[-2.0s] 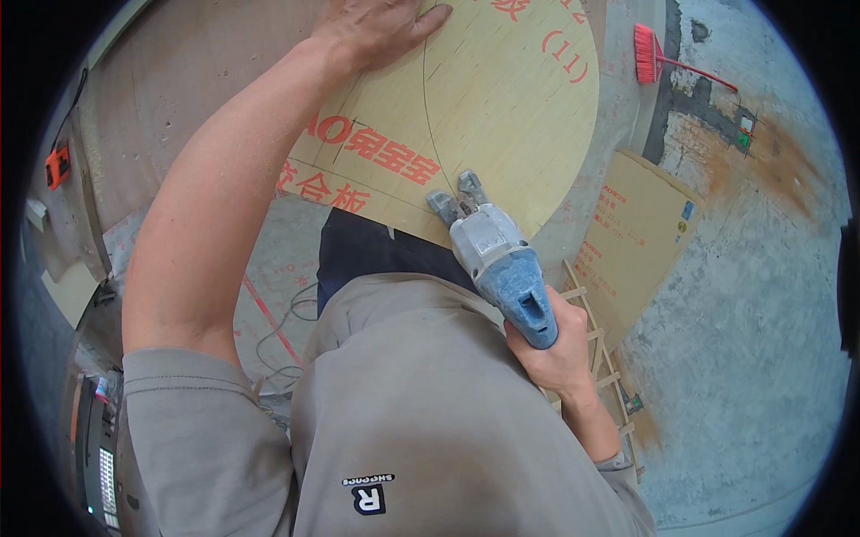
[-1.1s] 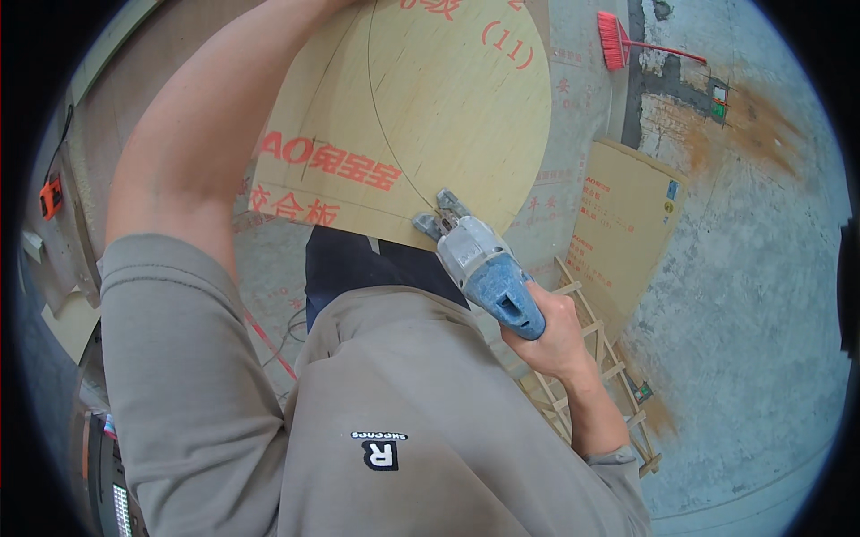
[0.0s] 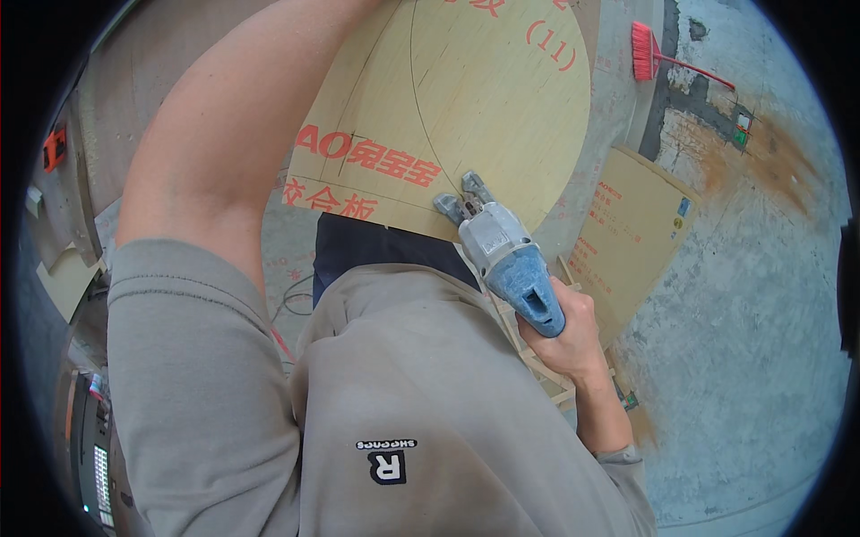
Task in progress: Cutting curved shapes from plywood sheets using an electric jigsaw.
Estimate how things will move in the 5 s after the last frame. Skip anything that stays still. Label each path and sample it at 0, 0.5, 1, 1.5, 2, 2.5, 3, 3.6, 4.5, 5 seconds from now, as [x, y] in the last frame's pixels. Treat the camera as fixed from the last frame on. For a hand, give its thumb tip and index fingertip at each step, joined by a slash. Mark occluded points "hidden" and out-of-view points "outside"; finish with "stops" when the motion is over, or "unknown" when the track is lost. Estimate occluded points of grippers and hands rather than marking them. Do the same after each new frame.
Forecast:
curved plywood sheet with red print: [442, 106] [444, 111] [445, 110] [445, 113] [447, 115] [445, 115] [449, 117] [449, 118] stops
right hand: [524, 314]/[530, 301] [522, 319]/[529, 305] [520, 319]/[526, 305] [519, 322]/[525, 307] [515, 328]/[525, 312] [515, 330]/[527, 313] [512, 329]/[526, 313] [512, 331]/[523, 314] [510, 329]/[522, 311] [518, 318]/[524, 304]

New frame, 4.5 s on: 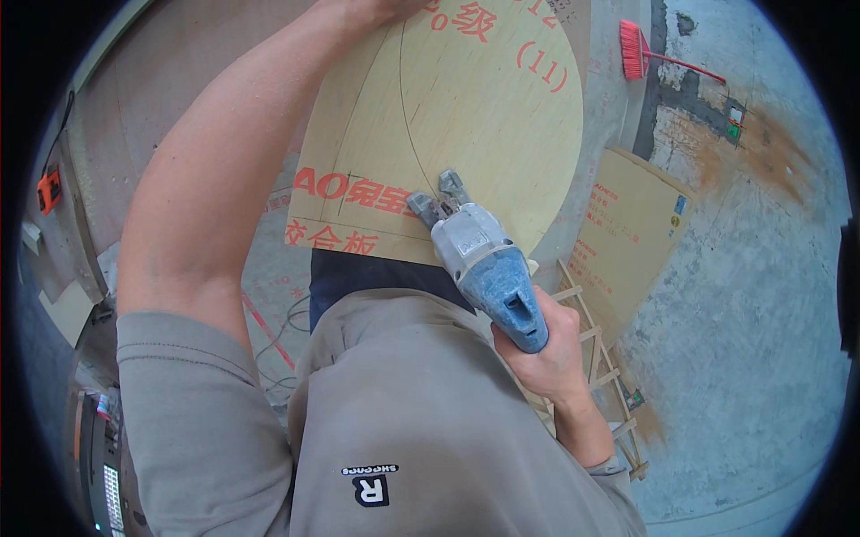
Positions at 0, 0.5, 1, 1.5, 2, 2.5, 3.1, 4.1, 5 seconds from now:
curved plywood sheet with red print: [435, 132] [441, 133] [441, 137] stops
right hand: [498, 330]/[509, 313] [507, 319]/[513, 306] [505, 322]/[511, 308] [504, 325]/[509, 308] [505, 326]/[508, 310] [505, 328]/[508, 310] [500, 328]/[511, 312] [510, 327]/[519, 311] [511, 317]/[520, 308]

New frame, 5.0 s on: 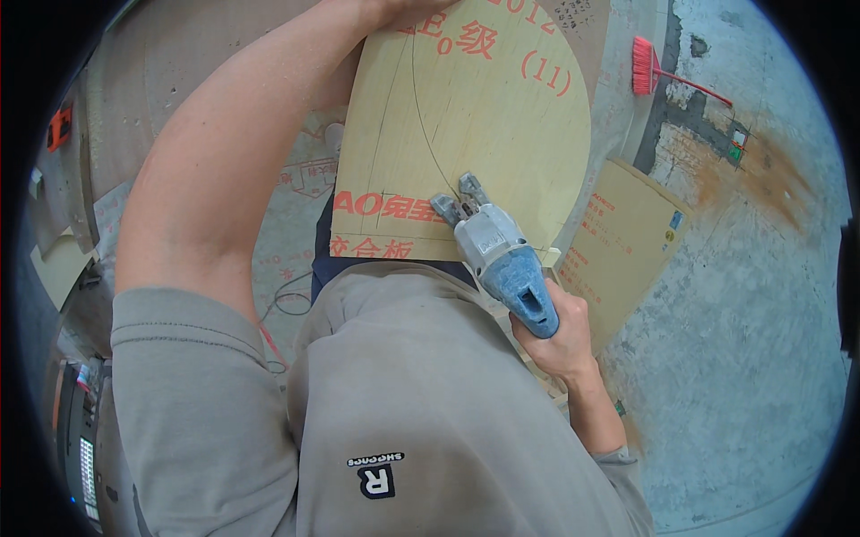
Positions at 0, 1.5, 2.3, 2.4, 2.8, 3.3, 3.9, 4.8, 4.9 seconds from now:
curved plywood sheet with red print: [458, 134] [467, 148] [468, 149] [468, 149] [469, 152] [469, 157] [468, 156] [465, 148] [465, 148]
right hand: [517, 315]/[526, 306] [509, 323]/[520, 308] [507, 325]/[518, 313] [506, 325]/[519, 313] [503, 327]/[517, 314] [504, 328]/[513, 311] [507, 320]/[512, 302] [520, 322]/[529, 307] [522, 322]/[532, 308]

